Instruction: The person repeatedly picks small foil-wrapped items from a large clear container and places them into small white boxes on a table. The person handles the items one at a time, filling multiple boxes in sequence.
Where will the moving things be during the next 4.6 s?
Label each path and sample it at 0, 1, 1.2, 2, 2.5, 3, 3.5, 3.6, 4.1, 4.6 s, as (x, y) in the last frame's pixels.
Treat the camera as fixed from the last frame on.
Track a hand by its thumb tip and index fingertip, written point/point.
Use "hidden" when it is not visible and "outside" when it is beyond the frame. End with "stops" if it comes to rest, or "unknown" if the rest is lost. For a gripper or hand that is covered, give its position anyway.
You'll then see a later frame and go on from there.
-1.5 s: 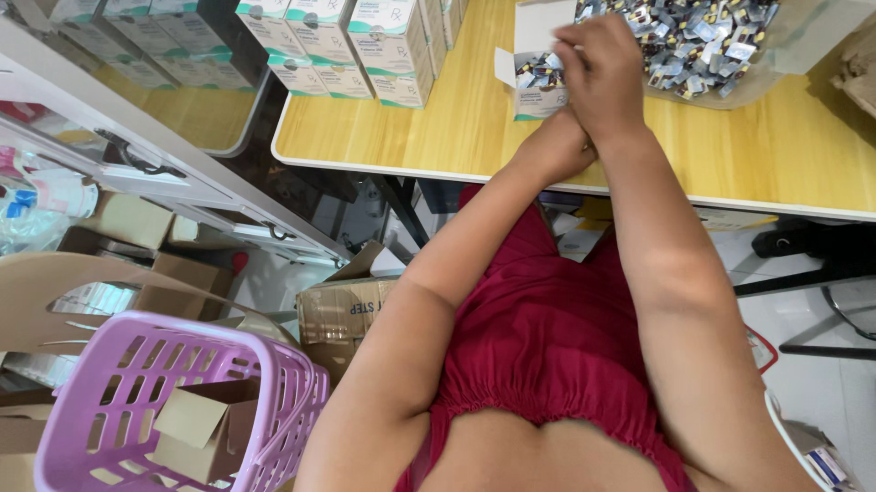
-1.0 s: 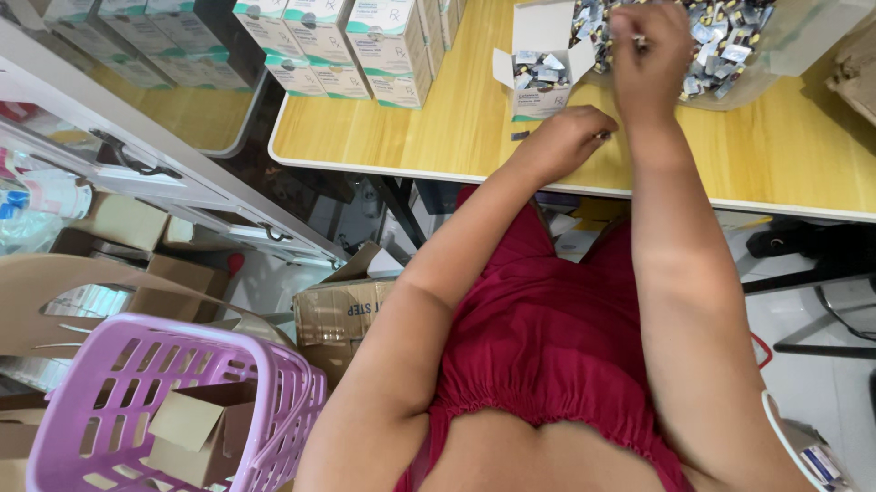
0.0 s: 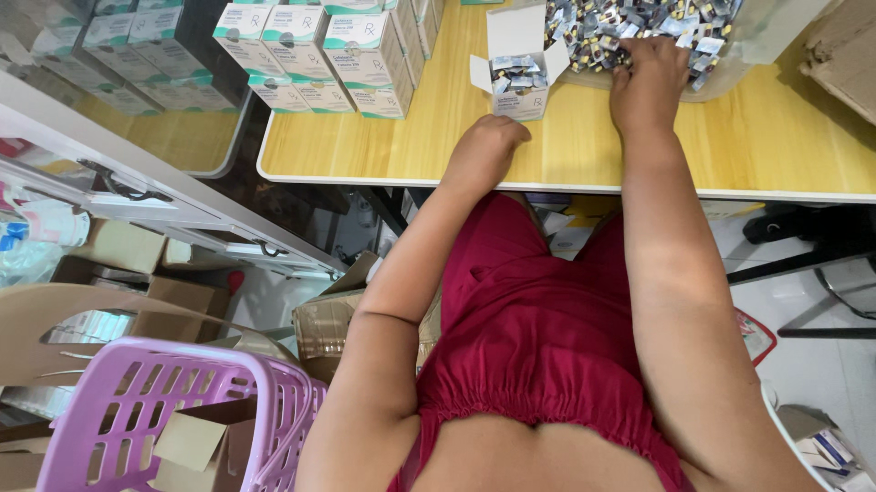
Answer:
small white and teal medicine box: (519, 86) (519, 86) (519, 86) (519, 86) (519, 86) (519, 86) (519, 86) (519, 86) (506, 87) (500, 84)
bunch of foil-wrapped capsules: hidden (599, 75) (601, 69) (498, 73) hidden hidden hidden hidden hidden hidden
left hand: (515, 139)/(527, 136) (581, 134)/(589, 128) (577, 132)/(587, 124) (577, 133)/(590, 115) (582, 130)/(595, 124) (517, 79)/(522, 62) (487, 76)/(488, 58) (494, 78)/(481, 58) (525, 105)/(472, 45) (518, 99)/(467, 42)
right hand: (623, 74)/(623, 46) (590, 78)/(589, 69) (591, 71)/(592, 62) (494, 86)/(490, 64) (599, 50)/(593, 41) (581, 114)/(589, 89) (591, 106)/(596, 97) (595, 100)/(599, 93) (531, 58)/(530, 51) (506, 79)/(497, 72)

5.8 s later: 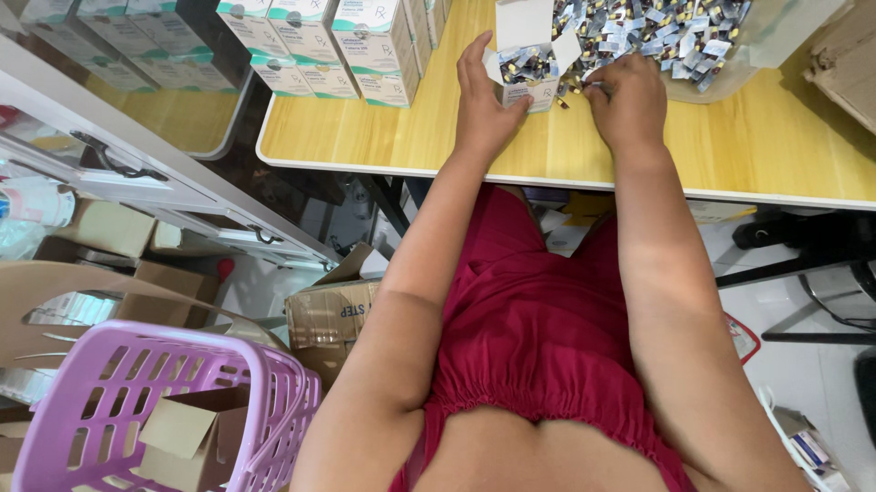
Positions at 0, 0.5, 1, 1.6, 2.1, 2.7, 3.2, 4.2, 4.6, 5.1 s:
small white and teal medicine box: (528, 78) (527, 77) (528, 77) (528, 75) (522, 77) (524, 80) (519, 80) (518, 77) (512, 78) (510, 78)
few foil-wrapped capsules: (591, 86) (569, 46) (575, 65) (570, 66) hidden hidden hidden (556, 79) (548, 88) (548, 97)
left hand: (529, 99)/(487, 33) (527, 100)/(491, 60) (527, 104)/(512, 53) (534, 99)/(510, 44) (528, 96)/(486, 38) (528, 98)/(490, 64) (526, 99)/(496, 63) (524, 98)/(485, 52) (524, 102)/(504, 41) (525, 101)/(521, 48)
right hand: (588, 91)/(592, 82) (550, 44)/(557, 36) (565, 63)/(565, 53) (551, 73)/(561, 40) (577, 59)/(580, 44) (576, 59)/(577, 47) (573, 60)/(577, 34) (528, 70)/(540, 55) (527, 80)/(526, 74) (528, 96)/(524, 82)

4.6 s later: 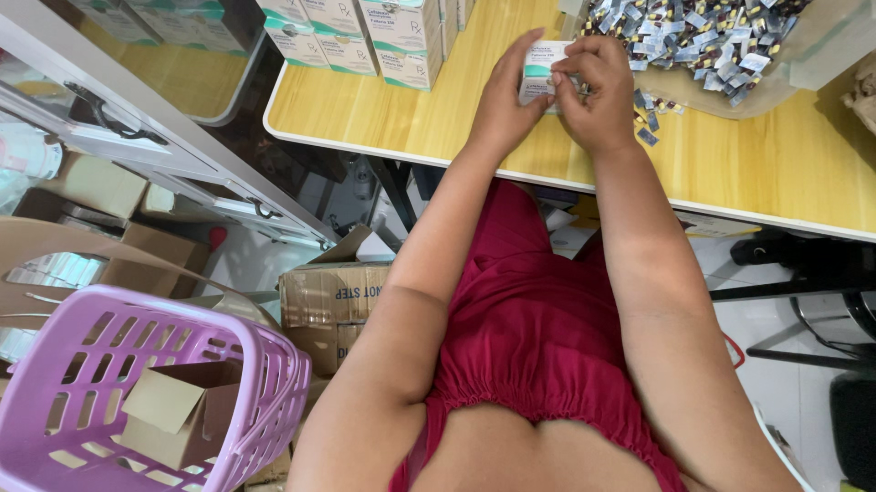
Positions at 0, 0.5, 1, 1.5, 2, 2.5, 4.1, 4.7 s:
small white and teal medicine box: (546, 74) (544, 73) (523, 61) (504, 25) outside stops
left hand: (551, 100)/(539, 33) (553, 99)/(556, 42) (526, 89)/(522, 30) (514, 84)/(511, 20) (509, 23)/outside (677, 74)/(693, 44) (687, 101)/(687, 53) (567, 129)/(575, 88)
right hand: (560, 77)/(560, 70) (558, 94)/(556, 78) (562, 91)/(578, 55) (576, 80)/(575, 77) (575, 83)/(575, 80) (749, 79)/(763, 77) unknown

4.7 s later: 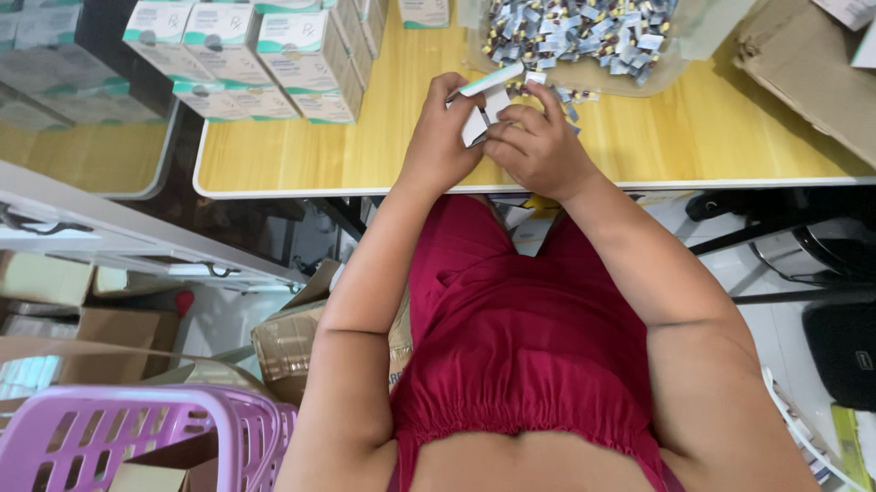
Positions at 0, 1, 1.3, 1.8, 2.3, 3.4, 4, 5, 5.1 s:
small white and teal medicine box: (486, 109) (471, 109) (483, 129) (469, 122) (464, 117) (474, 115) (476, 120) (473, 114) (465, 111)
left hand: (484, 138)/(479, 100) (476, 134)/(463, 103) (486, 150)/(476, 110) (479, 158)/(468, 98) (486, 150)/(454, 84) (482, 155)/(465, 90) (485, 154)/(472, 96) (479, 149)/(459, 89) (477, 141)/(448, 82)
right hand: (494, 146)/(491, 145) (503, 129)/(486, 89) (489, 128)/(486, 117) (488, 129)/(492, 127) (487, 121)/(485, 119) (489, 141)/(474, 133) (488, 122)/(477, 109) (487, 133)/(470, 119) (494, 113)/(470, 98)

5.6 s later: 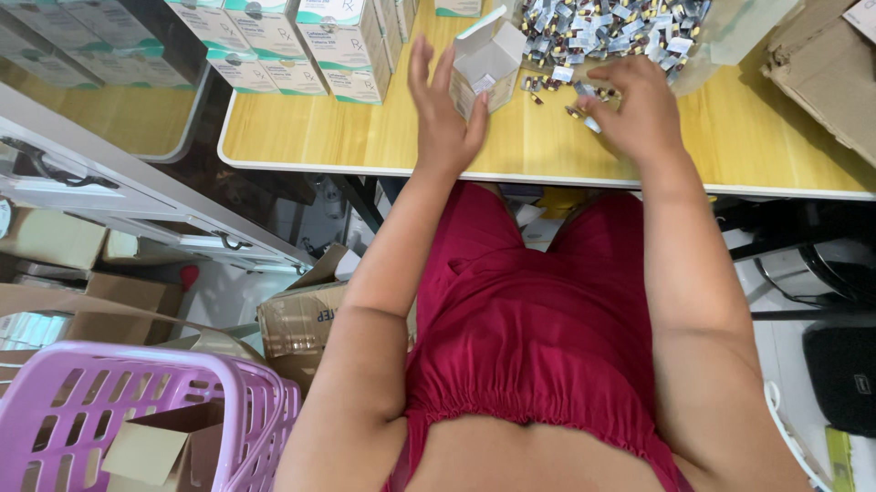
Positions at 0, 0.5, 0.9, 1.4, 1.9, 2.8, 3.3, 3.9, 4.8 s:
left hand: (482, 101)/(461, 63) (571, 119)/(580, 69) (572, 120)/(574, 77) (562, 111)/(565, 103) (548, 106)/(554, 93) (499, 74)/(510, 64) (488, 69)/(476, 32) (504, 112)/(468, 32) (514, 121)/(465, 47)
right hand: (582, 100)/(595, 75) (578, 119)/(597, 84) (581, 122)/(585, 87) (573, 106)/(572, 96) (562, 106)/(564, 94) (565, 104)/(572, 98) (565, 105)/(569, 99) (574, 94)/(581, 87) (570, 70)/(570, 59)

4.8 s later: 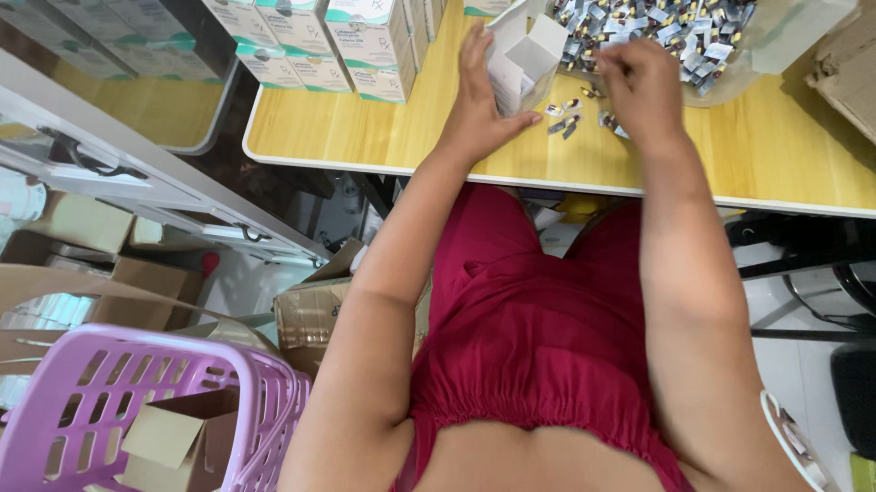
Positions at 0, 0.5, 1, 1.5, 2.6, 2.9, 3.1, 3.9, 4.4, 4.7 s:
foil-wrapped capsule: hidden hidden hidden hidden (561, 78) (561, 78) (561, 78) (562, 79) (533, 42) (530, 40)
left hand: (537, 117)/(489, 39) (514, 90)/(501, 35) (548, 146)/(566, 123) (551, 145)/(557, 138) (545, 137)/(554, 137) (547, 136)/(552, 135) (544, 135)/(550, 135) (536, 60)/(543, 49) (523, 92)/(514, 64) (523, 97)/(522, 90)
right hand: (599, 63)/(599, 51) (600, 112)/(602, 94) (604, 41)/(606, 33) (570, 26)/(568, 5) (578, 102)/(568, 96) (572, 104)/(571, 96) (571, 102)/(572, 94) (575, 99)/(573, 92) (546, 48)/(545, 36) (534, 42)/(531, 32)

